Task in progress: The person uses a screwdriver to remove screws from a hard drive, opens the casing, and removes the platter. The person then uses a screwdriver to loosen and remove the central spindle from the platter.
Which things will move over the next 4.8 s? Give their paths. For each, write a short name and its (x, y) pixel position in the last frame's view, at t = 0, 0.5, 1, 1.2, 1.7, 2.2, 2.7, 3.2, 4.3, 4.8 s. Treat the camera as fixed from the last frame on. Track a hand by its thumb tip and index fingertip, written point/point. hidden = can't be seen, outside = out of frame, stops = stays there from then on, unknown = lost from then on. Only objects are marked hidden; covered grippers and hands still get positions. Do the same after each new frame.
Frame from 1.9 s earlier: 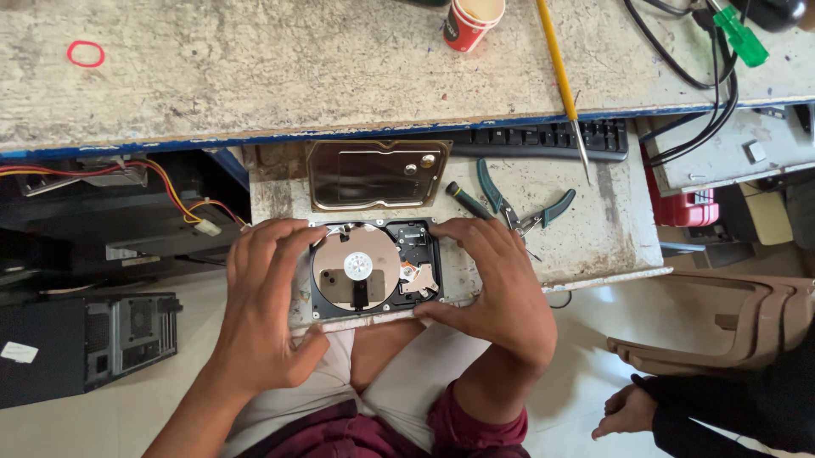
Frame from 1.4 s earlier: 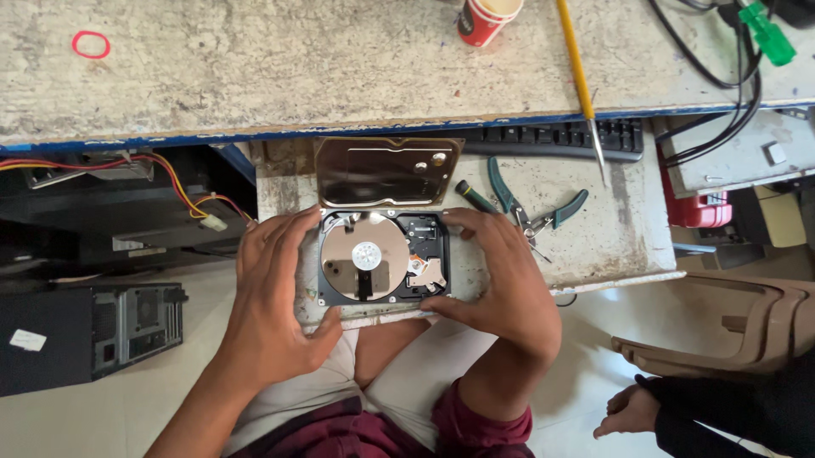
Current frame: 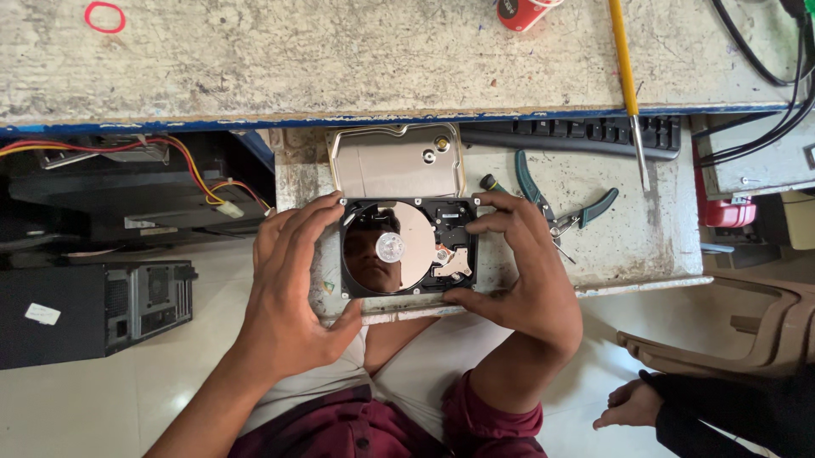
open hard drive: (407, 247) (406, 245) (409, 248) (410, 250) (411, 249) (409, 248) (401, 256) (399, 262) (409, 258) (407, 250)
left hand: (357, 303)/(336, 209) (354, 304)/(333, 209) (353, 305)/(334, 211) (355, 305)/(335, 210) (352, 305)/(334, 210) (342, 309)/(329, 212) (345, 316)/(332, 210) (356, 309)/(326, 209) (367, 304)/(323, 192) (352, 288)/(311, 166)
right hand: (450, 299)/(473, 225) (451, 297)/(469, 225) (451, 297)/(472, 227) (451, 299)/(474, 228) (452, 300)/(475, 233) (449, 297)/(473, 232) (444, 308)/(467, 238) (446, 315)/(466, 254) (459, 230)/(485, 174) (494, 220)/(478, 193)

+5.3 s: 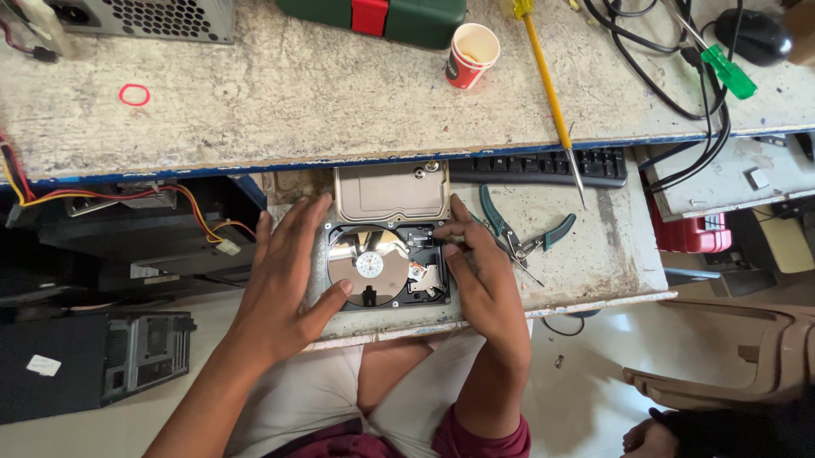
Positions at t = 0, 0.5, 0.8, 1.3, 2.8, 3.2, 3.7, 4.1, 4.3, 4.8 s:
left hand: (351, 289)/(320, 198) (353, 303)/(314, 223) (348, 295)/(317, 226) (357, 312)/(322, 221) stops
right hand: (451, 248)/(443, 235) (473, 272)/(444, 257) (467, 272)/(439, 259) (464, 277)/(429, 259) (480, 260)/(490, 246) (430, 261)/(429, 249) (412, 273)/(381, 244) (412, 281)/(378, 258) (404, 287)/(369, 264) (404, 284)/(372, 263)

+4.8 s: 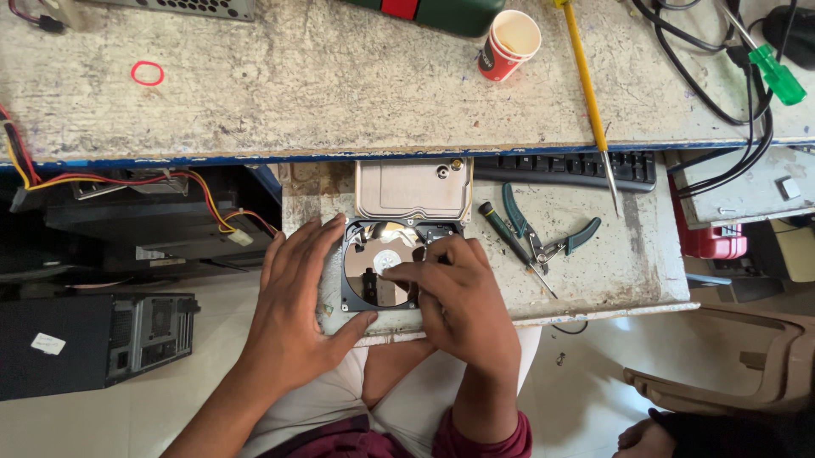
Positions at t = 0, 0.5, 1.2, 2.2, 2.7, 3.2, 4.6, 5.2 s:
small white filter pad: hidden hidden (350, 244) (375, 249) (421, 284) (432, 316) (425, 267) (408, 286)
right hand: (423, 289)/(391, 266) (425, 291)/(388, 267) (465, 260)/(458, 242) (448, 261)/(448, 250) (423, 291)/(436, 276) (437, 310)/(446, 302) (438, 274)/(440, 265) (445, 274)/(415, 278)

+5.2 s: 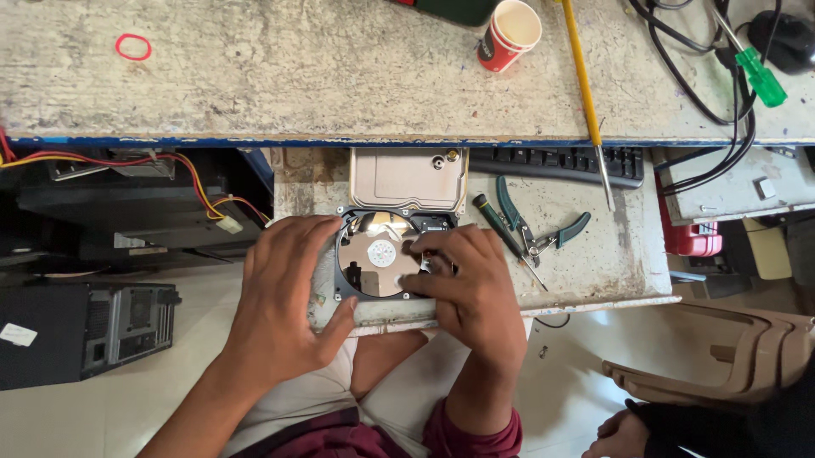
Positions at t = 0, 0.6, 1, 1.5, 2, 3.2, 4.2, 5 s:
small white filter pad: (401, 280) (417, 268) (416, 267) (409, 270) hidden (436, 248) (443, 246) (433, 246)
left hand: (350, 303)/(333, 221) (350, 313)/(355, 247) (374, 331)/(375, 263) (380, 330)/(379, 264) (379, 327)/(379, 263) (381, 323)/(381, 263) (378, 324)/(378, 263) (372, 326)/(369, 265)
right hand: (440, 268)/(408, 273) (447, 258)/(423, 264) (447, 262)/(421, 264) (440, 270)/(412, 270) (437, 269)/(403, 276) (460, 259)/(444, 246) (453, 253)/(451, 244) (442, 256)/(439, 251)

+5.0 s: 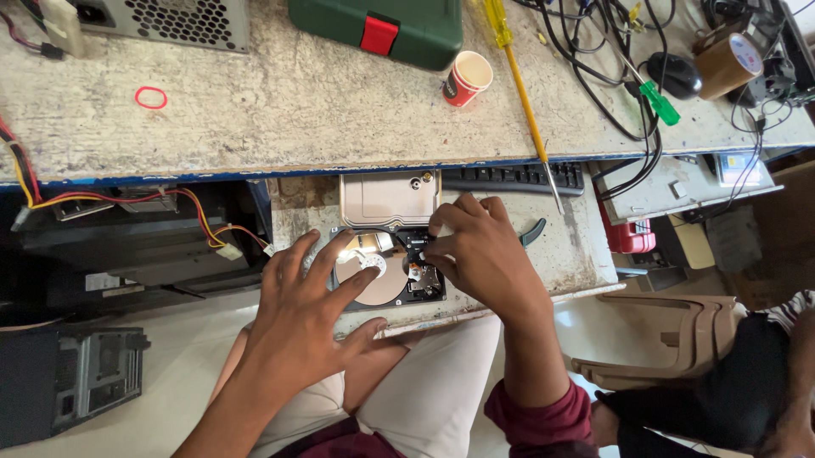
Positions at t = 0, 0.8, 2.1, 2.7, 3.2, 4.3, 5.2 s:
small white filter pad: (423, 254) (425, 257) (425, 258) (422, 252) (343, 247) stops
left hand: (379, 329)/(371, 275) (379, 329)/(372, 275) (353, 296)/(329, 240) (354, 297)/(332, 242) (351, 293)/(323, 236) stops
right hand: (431, 262)/(428, 258) (438, 271)/(432, 263) (436, 270)/(432, 263) (431, 265)/(429, 259) (358, 251)/(344, 244) (369, 257)/(349, 246) (374, 253)/(351, 243)

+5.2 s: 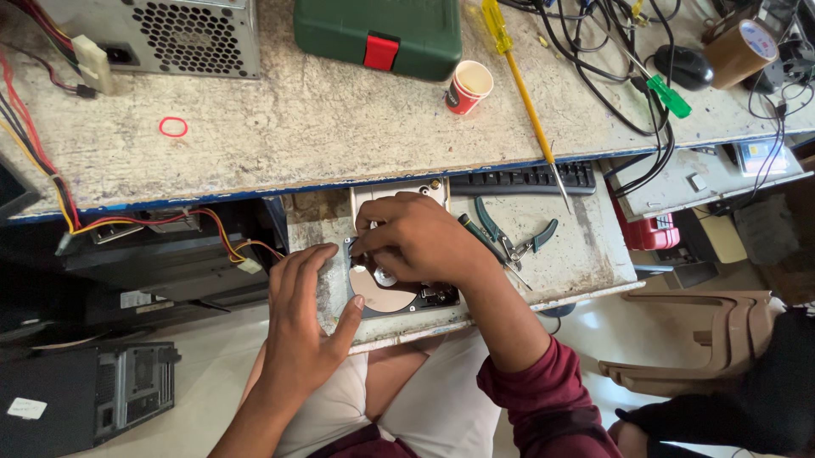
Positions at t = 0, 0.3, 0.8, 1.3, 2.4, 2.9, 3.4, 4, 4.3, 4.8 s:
small black and green screwdriver: (488, 244) (488, 244) (488, 244) hidden (499, 235) (525, 252) (494, 257) (485, 260) (495, 266) (483, 268)
left hand: (360, 300)/(332, 248) (359, 301)/(333, 249) (358, 302)/(333, 249) (355, 303)/(332, 252) (355, 303)/(340, 257) (355, 304)/(342, 260) (360, 310)/(344, 260) (376, 330)/(348, 248) stops
right hand: (381, 262)/(358, 254) (381, 263)/(358, 256) (379, 266)/(358, 260) (449, 248)/(443, 236) (503, 250)/(505, 230) (507, 269)/(583, 227) (476, 273)/(526, 226) (462, 279)/(512, 238) (463, 275)/(526, 255) (461, 273)/(494, 252)

